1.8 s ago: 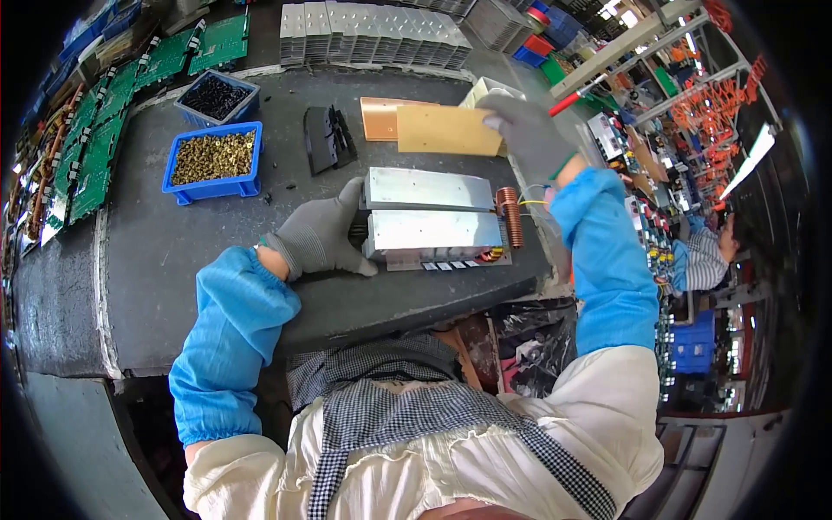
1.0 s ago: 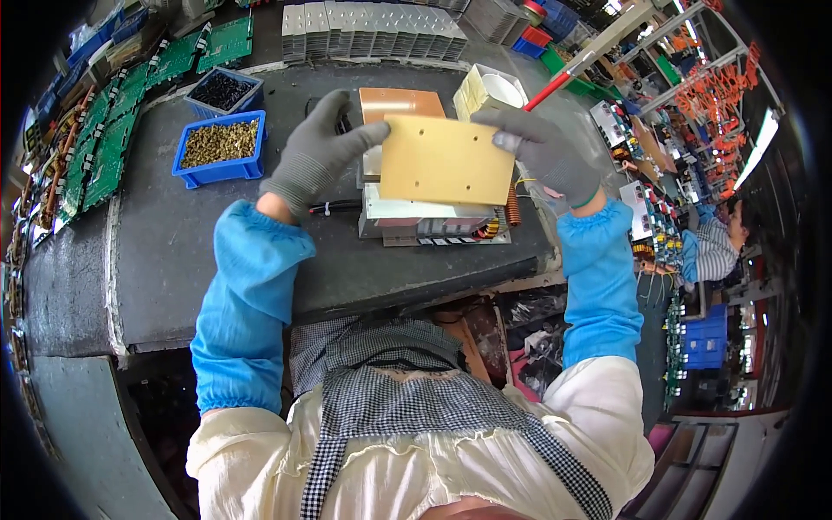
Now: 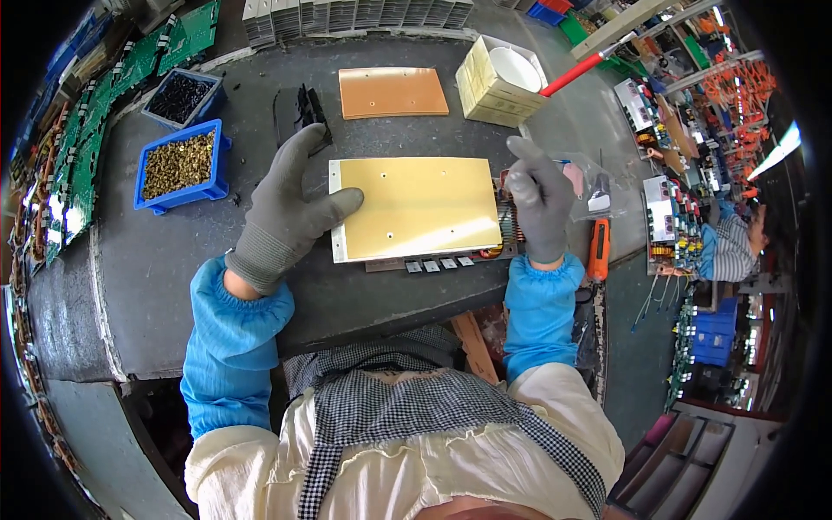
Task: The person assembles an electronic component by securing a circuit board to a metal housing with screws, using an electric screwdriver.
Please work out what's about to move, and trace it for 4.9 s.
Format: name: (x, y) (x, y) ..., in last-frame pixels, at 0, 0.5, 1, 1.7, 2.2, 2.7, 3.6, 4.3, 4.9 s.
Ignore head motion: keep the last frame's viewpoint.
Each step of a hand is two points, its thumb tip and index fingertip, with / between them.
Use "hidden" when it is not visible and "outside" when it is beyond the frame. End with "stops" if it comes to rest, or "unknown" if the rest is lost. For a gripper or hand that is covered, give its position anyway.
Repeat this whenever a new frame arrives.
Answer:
left hand: (355, 197)/(319, 130) (356, 204)/(324, 135) (354, 197)/(321, 137) (193, 113)/(188, 98) (191, 97)/(184, 93) (190, 52)/(203, 59) (267, 115)/(300, 147) (287, 120)/(312, 119) (291, 124)/(312, 128)
right hand: (506, 169)/(510, 147) (478, 206)/(482, 188) (485, 200)/(486, 180) (535, 177)/(529, 155) (529, 173)/(524, 152) (530, 171)/(525, 150) (305, 117)/(288, 66) (408, 158)/(393, 120) (396, 162)/(383, 139)

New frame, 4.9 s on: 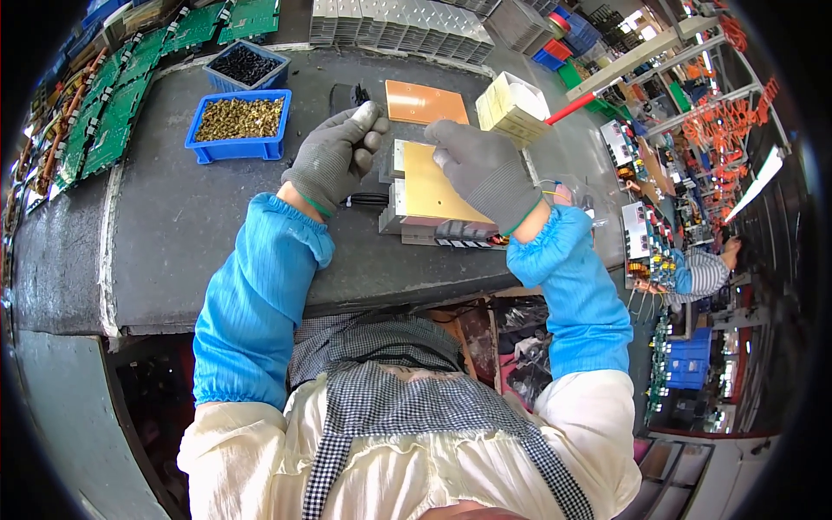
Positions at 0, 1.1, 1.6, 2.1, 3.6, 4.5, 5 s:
left hand: (364, 107)/(378, 115) (362, 106)/(378, 108) (348, 114)/(362, 107) (368, 104)/(389, 106) (359, 115)/(371, 106) (385, 107)/(409, 154) (353, 90)/(373, 101)
right hand: (443, 154)/(436, 134) (477, 127)/(475, 102) (485, 160)/(485, 143) (490, 153)/(488, 136) (450, 200)/(444, 180) (408, 128)/(403, 95) (504, 197)/(502, 173)

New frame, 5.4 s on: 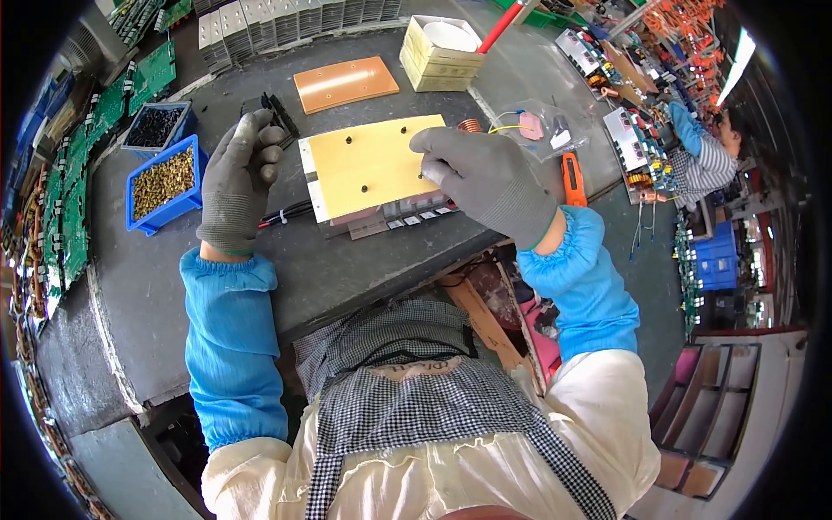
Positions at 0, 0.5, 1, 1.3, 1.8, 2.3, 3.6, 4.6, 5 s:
green circuit board with red capacitors: hidden hidden hidden hidden (698, 270) (698, 270) (692, 260) (665, 337) (665, 340)
left hand: (244, 118)/(268, 114) (259, 122)/(277, 116) (258, 120)/(277, 110) (235, 135)/(247, 117) (211, 121)/(219, 109) (205, 139)/(208, 123) (105, 188)/(108, 170) (573, 286)/(567, 286) (615, 298)/(609, 314)
right hand: (430, 163)/(423, 144) (418, 187)/(419, 160) (480, 140)/(469, 110) (564, 201)/(568, 180) (659, 274)/(656, 274) (670, 228)/(665, 238) (675, 228)/(668, 235) (630, 332)/(630, 315) (596, 340)/(603, 322)

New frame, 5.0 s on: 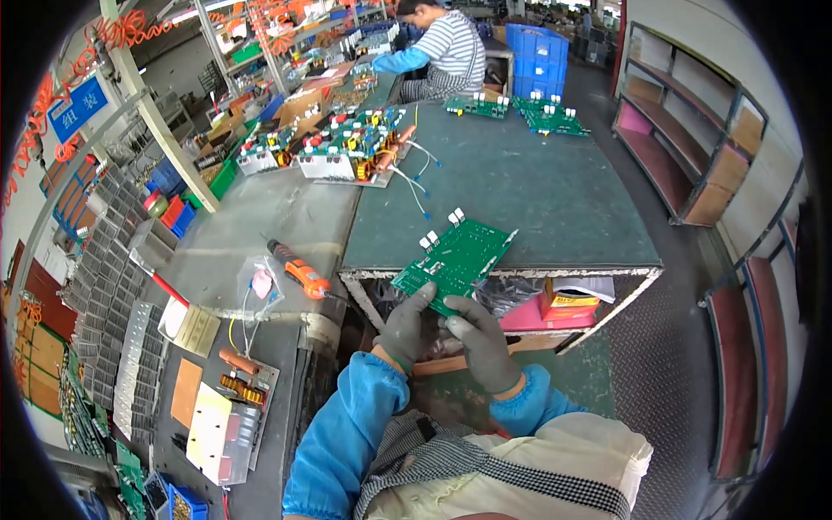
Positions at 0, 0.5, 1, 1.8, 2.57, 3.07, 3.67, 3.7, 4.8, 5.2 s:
green circuit board with red capacitors: (456, 261) (282, 330) (207, 415) (142, 442) (177, 427) (175, 429) (139, 439) (141, 440) (175, 431) (178, 427)
left hand: (421, 280)/(447, 284) (306, 354)/(341, 324) (267, 411)/(301, 370) (162, 499)/(151, 469) (238, 470)/(182, 428) (241, 462)/(182, 428) (186, 492)/(142, 455) (194, 491)/(142, 454) (242, 463)/(182, 429) (245, 464)/(183, 430)
right hand: (454, 323)/(445, 301) (380, 325)/(343, 304) (313, 371)/(268, 338) (231, 381)/(166, 368) (240, 390)/(186, 392) (258, 404)/(187, 395) (233, 375)/(166, 360) (232, 376)/(165, 360) (256, 412)/(187, 395) (254, 417)/(189, 394)

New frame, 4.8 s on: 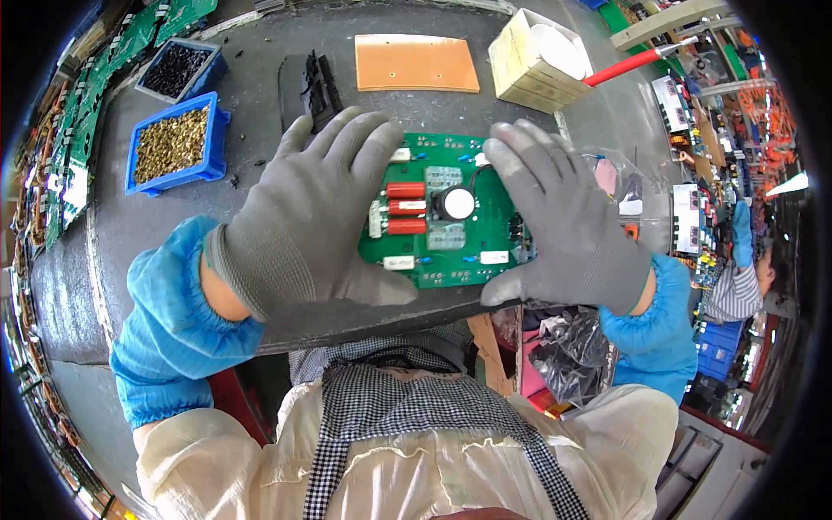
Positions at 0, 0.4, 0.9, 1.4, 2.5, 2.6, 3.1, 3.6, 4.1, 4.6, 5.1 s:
green circuit board with red capacitors: (474, 209) (471, 202) (467, 195) (461, 198) (465, 173) (464, 174) (458, 161) (452, 141) (455, 145) (466, 175) (457, 223)
left hand: (402, 288)/(393, 123) (392, 279)/(391, 123) (388, 265)/(378, 118) (389, 259)/(367, 148) (369, 228)/(374, 152) (370, 233)/(382, 162) (356, 218)/(372, 138) (338, 188)/(365, 118) (351, 199)/(363, 127) (366, 232)/(377, 156) (354, 210)/(347, 136)
right hand: (505, 289)/(497, 143) (491, 280)/(497, 147) (483, 251)/(490, 131) (484, 248)/(480, 123) (386, 350)/(435, 302) (375, 338)/(433, 288) unknown

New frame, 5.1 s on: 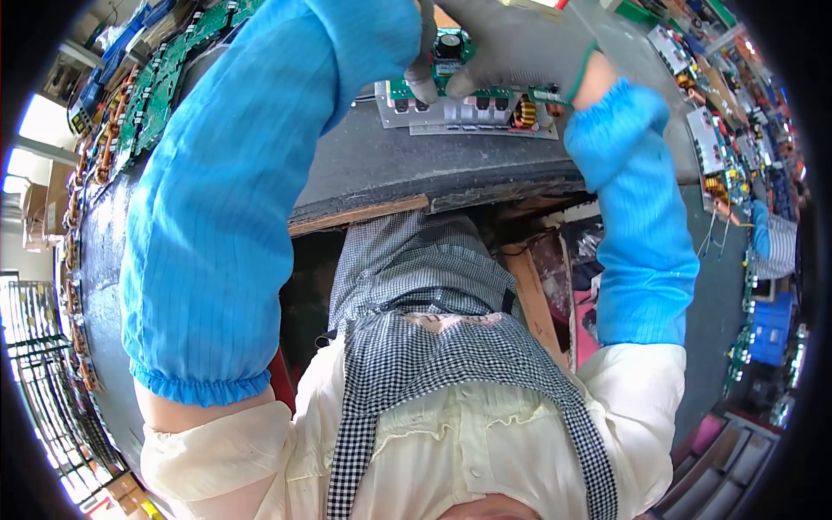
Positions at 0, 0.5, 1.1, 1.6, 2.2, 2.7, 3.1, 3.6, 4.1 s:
red and black cable with white connector: (327, 104) (327, 104) (318, 92) (330, 61) hidden hidden hidden hidden (403, 38)
left hand: (388, 56)/(384, 31) (388, 64)/(362, 28) (301, 94)/(295, 87) (306, 41)/(324, 40) (396, 52)/(374, 64) (398, 53)/(378, 64) (396, 54)/(375, 67) (393, 66)/(382, 74) (400, 58)/(391, 48)
right hand: (462, 82)/(439, 7) (467, 109)/(410, 21) (465, 105)/(401, 31) (463, 107)/(406, 36) (465, 109)/(403, 37) (461, 110)/(419, 42) (456, 119)/(429, 51) (447, 116)/(420, 41) (447, 114)/(420, 43)

